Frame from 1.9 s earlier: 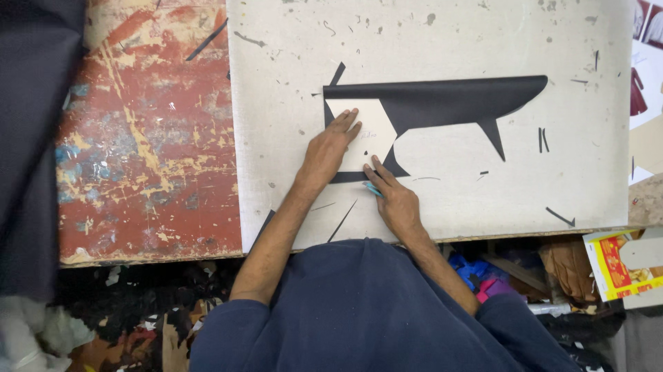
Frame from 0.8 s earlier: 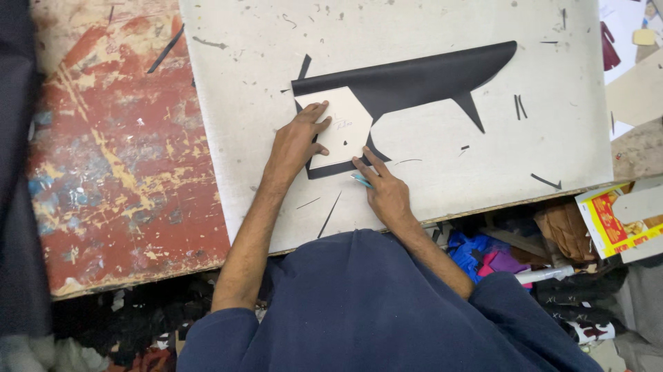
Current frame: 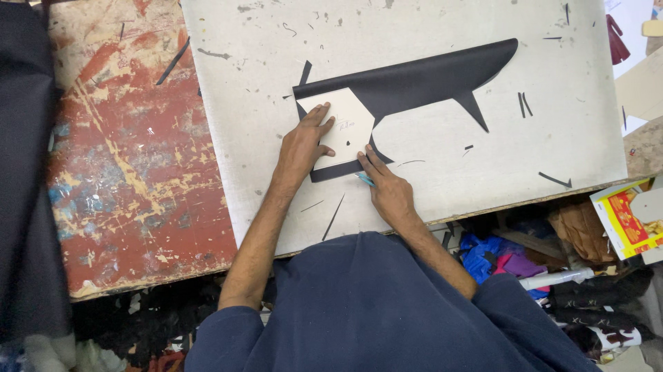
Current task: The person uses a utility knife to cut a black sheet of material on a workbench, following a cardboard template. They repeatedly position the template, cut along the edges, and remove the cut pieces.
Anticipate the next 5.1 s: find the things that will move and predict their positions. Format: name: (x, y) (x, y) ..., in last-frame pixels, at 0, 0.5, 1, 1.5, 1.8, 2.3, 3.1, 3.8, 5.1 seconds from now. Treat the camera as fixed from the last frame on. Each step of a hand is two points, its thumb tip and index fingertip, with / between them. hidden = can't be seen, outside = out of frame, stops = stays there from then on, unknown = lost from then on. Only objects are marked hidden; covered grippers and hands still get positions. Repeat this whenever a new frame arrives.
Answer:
chevron-shaped cardboard template: (342, 127) (342, 125) (340, 119) (338, 120) (338, 120) (343, 121) (359, 124) (364, 134) hidden
teal utility knife: (366, 179) (364, 176) (361, 169) (357, 169) (357, 172) (358, 150) (387, 152) (373, 170) (381, 336)
left hand: (329, 156)/(334, 119) (330, 148)/(347, 120) (345, 127)/(365, 117) (325, 136)/(367, 113) (327, 145)/(366, 114) (333, 147)/(365, 107) (318, 84)/(319, 76) (343, 114)/(353, 110) unknown
right hand: (368, 179)/(361, 155) (376, 178)/(361, 153) (377, 171)/(360, 147) (372, 171)/(357, 145) (369, 173)/(356, 146) (361, 155)/(361, 136) (372, 153)/(357, 117) (365, 162)/(351, 130) (378, 339)/(381, 336)

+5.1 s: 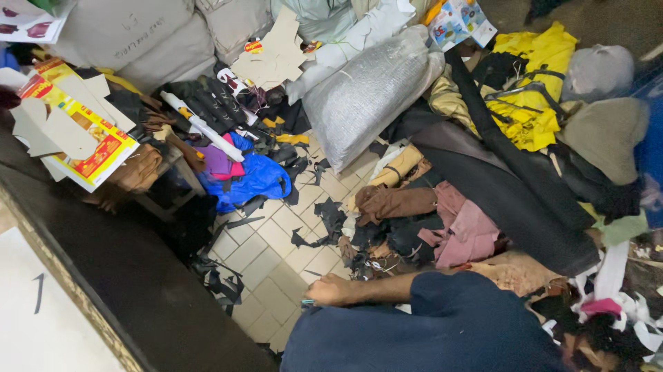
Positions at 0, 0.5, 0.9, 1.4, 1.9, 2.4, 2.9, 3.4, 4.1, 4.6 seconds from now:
teal utility knife: (308, 302) (297, 303) (271, 341) outside outside outside outside outside outside outside
right hand: (312, 305)/(310, 299) (304, 309)/(297, 301) (278, 346)/(267, 337) outside outside outside outside outside outside outside

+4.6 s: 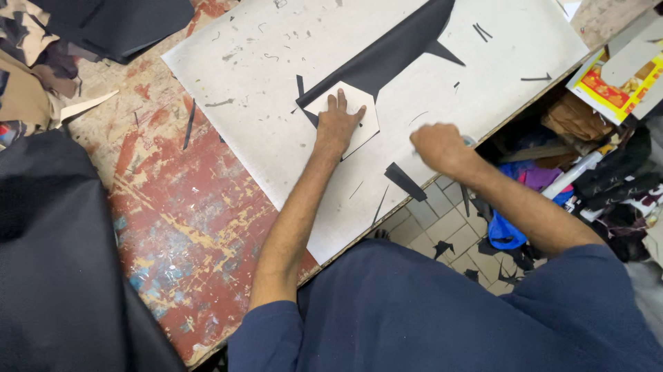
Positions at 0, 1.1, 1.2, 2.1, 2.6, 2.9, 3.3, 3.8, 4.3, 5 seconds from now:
chevron-shaped cardboard template: (348, 116) (347, 121) (347, 120) (346, 121) (353, 117) (355, 116) (359, 117) (360, 120) stops
teal utility knife: (464, 141) (348, 76) (358, 71) (365, 92) (393, 112) (339, 119) (331, 117) (331, 115) (355, 128) (363, 181)
left hand: (339, 130)/(365, 105) (344, 147)/(361, 112) (343, 147)/(361, 112) (336, 133)/(364, 111) (342, 123)/(355, 97) (347, 100)/(349, 96) (347, 103)/(349, 100) (333, 106)/(355, 103) (337, 112)/(359, 105) (355, 109)/(357, 105)
right hand: (422, 145)/(421, 144) (332, 91)/(324, 93) (342, 84)/(334, 87) (366, 93)/(359, 87) (395, 119)/(392, 111) (342, 126)/(337, 115) (329, 119)/(326, 112) (335, 124)/(328, 116) (359, 134)/(353, 125) (363, 182)/(361, 172)

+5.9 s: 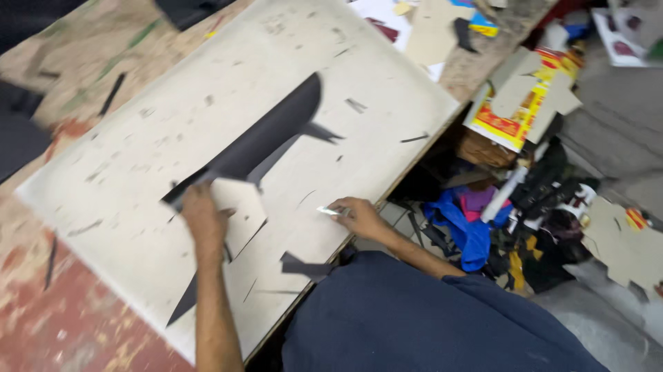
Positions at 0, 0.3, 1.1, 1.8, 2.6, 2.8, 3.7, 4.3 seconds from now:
chevron-shaped cardboard template: (236, 212) hidden hidden hidden (386, 224) (401, 165) (403, 92) (345, 126)
teal utility knife: (334, 211) (379, 201) (419, 233) (395, 254) (406, 219) (425, 152) (429, 69) (377, 107)
large black sheet with spikes: (264, 139) (264, 139) (264, 139) (264, 139) (264, 139) (264, 139) (267, 138) (254, 128)
black chevron-shaped piece: hidden hidden hidden hidden (352, 211) (384, 149) (370, 82) (370, 82)
left hand: (233, 212)/(209, 184) (308, 176)/(289, 151) outside outside (361, 220)/(359, 203) (382, 153)/(382, 141) (208, 185)/(205, 153) (203, 157)/(188, 168)
right hand: (333, 217)/(329, 207) (377, 208)/(376, 197) (415, 237)/(416, 229) (382, 264)/(385, 248) (393, 217)/(396, 202) (414, 155)/(419, 143) (419, 75)/(422, 73) (363, 113)/(356, 104)

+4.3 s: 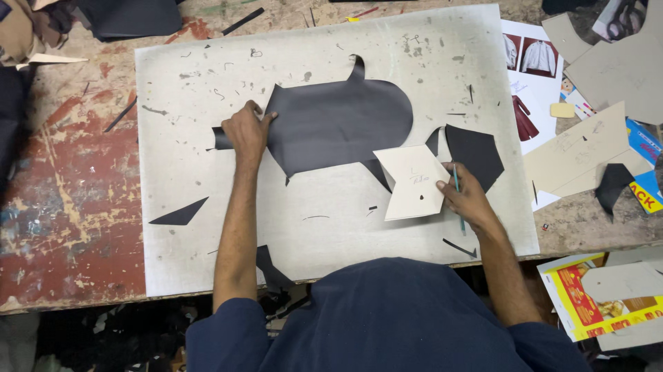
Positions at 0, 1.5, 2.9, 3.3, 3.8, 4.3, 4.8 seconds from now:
chevron-shaped cardboard template: (412, 182) (275, 165) (273, 168) (275, 169) (284, 167) (291, 163) (295, 170)
teal utility knife: (457, 188) (311, 186) (304, 181) (315, 197) (288, 206) (265, 188) (327, 235)
large black sheet with spikes: (331, 124) (303, 149) stops
left hand: (275, 117)/(258, 117) (250, 197)/(245, 183) (254, 195)/(246, 179) (254, 199)/(257, 187) (265, 168)/(282, 156) (277, 167)/(294, 154) (296, 163)/(288, 155)
right hand: (438, 183)/(440, 169) (299, 193)/(308, 173) (293, 193)/(305, 171) (313, 205)/(315, 188) (286, 209)/(283, 194) (264, 195)/(259, 185) (331, 243)/(322, 231)

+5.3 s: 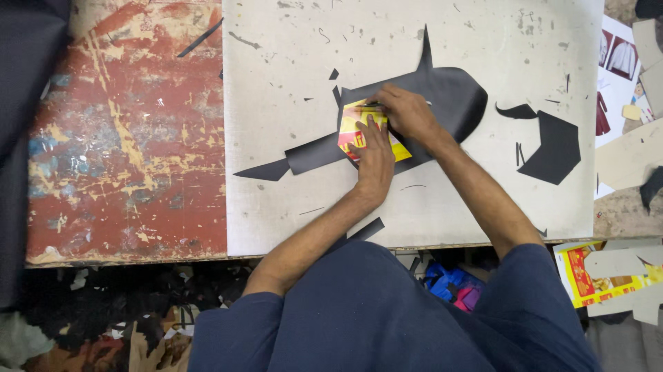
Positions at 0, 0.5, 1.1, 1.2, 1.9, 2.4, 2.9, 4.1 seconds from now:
teal utility knife: (396, 103) (383, 91) (427, 84) (432, 82) (395, 106) (396, 142) (414, 152) (443, 148)
left hand: (376, 149)/(381, 122) (372, 153)/(372, 125) (368, 148)/(377, 113) (379, 159)/(376, 113) (375, 152)/(390, 99) (374, 152)/(391, 97) (375, 151)/(393, 107) (364, 154)/(394, 97)
right hand: (380, 107)/(372, 100) (357, 114)/(356, 105) (416, 97)/(402, 89) (420, 95)/(407, 87) (392, 111)/(395, 103) (394, 147)/(393, 137) (414, 162)/(409, 146) (430, 160)/(418, 156)

